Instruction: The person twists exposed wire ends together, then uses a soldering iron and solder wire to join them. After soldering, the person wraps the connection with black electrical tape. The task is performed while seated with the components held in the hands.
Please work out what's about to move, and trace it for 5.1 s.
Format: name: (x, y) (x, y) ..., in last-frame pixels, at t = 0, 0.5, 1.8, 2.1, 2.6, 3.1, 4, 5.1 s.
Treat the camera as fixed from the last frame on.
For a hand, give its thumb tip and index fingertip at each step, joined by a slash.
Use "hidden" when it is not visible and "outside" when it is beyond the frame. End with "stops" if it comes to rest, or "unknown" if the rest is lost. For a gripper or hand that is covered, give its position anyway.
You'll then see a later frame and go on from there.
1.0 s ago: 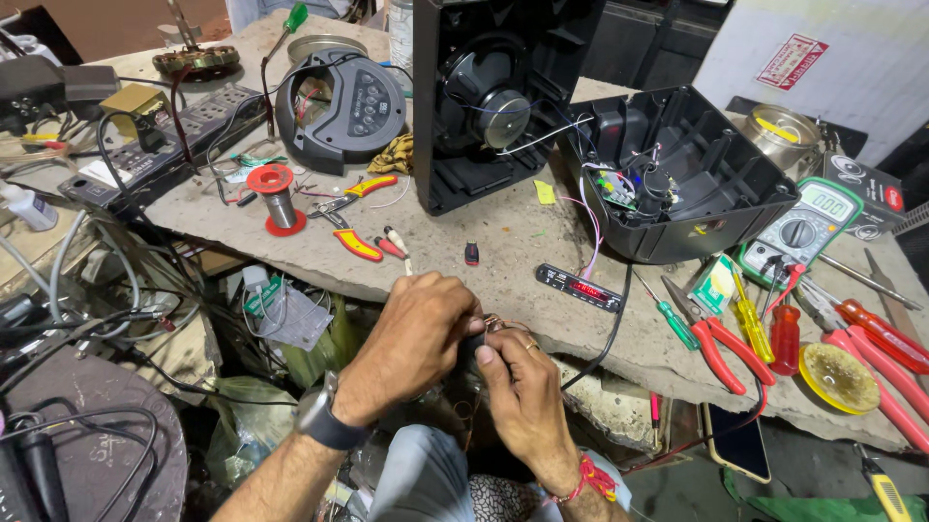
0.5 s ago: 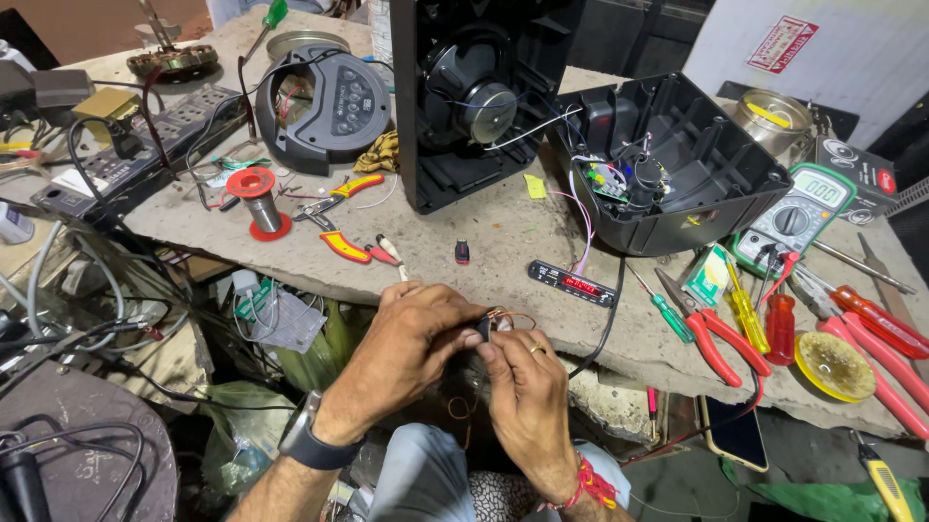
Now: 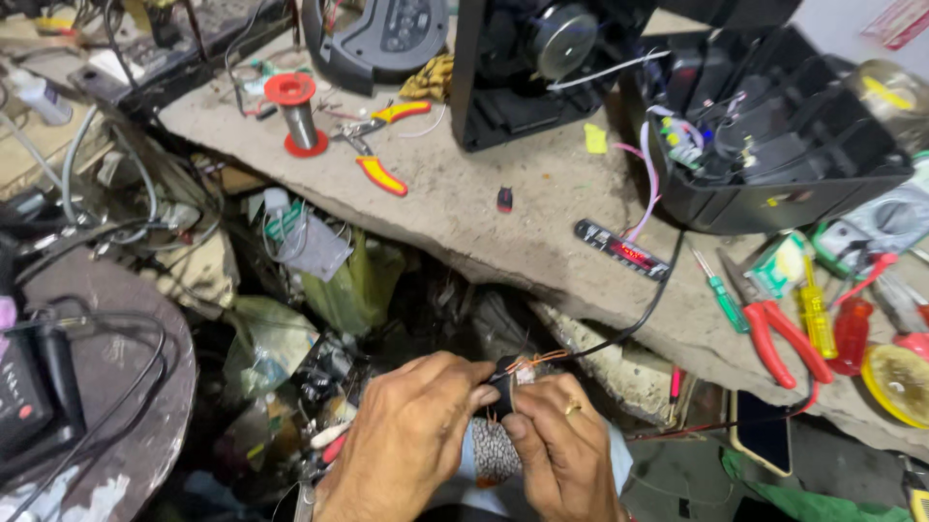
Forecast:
black electrical tape roll: (505, 383) (455, 464) (446, 441) (442, 444) (436, 449) (452, 477) (470, 470) (479, 461)
orange wire with RCA plug cable: (501, 374) (453, 450) (451, 441) (463, 469) (445, 472) (455, 443) (462, 472) (496, 478)
left hand: (484, 395)/(487, 363) (437, 463)/(437, 466) (430, 462)/(427, 458) (446, 491)/(445, 482) (437, 485)/(430, 486) (433, 488)/(433, 497) (452, 488)/(444, 487) (486, 493)/(478, 499)
right hand: (511, 413)/(514, 396) (464, 472)/(464, 473) (467, 494)/(470, 454) (450, 435)/(460, 423) (447, 457)/(460, 427) (457, 511)/(467, 470) (458, 496)/(466, 486) (496, 483)/(489, 453)

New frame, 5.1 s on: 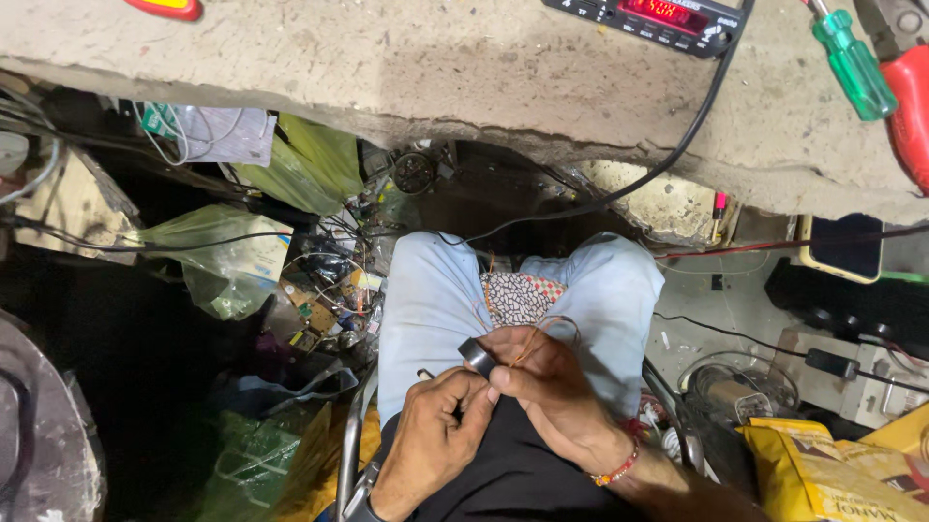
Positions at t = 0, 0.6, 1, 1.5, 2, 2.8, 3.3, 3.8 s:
black electrical tape roll: (478, 357) (507, 397) (505, 399) (505, 381) (497, 364) (514, 364) stops
orange wire with RCA plug cable: (501, 370) (503, 375) (506, 382) (501, 391) (501, 375) (500, 370) (504, 371) (496, 372)
right hand: (499, 380)/(489, 342) (529, 385)/(498, 345) (515, 419)/(514, 373) (501, 409)/(509, 388) (500, 390)/(510, 371) (511, 388)/(513, 378) (504, 389)/(516, 383) (504, 385)/(514, 380)

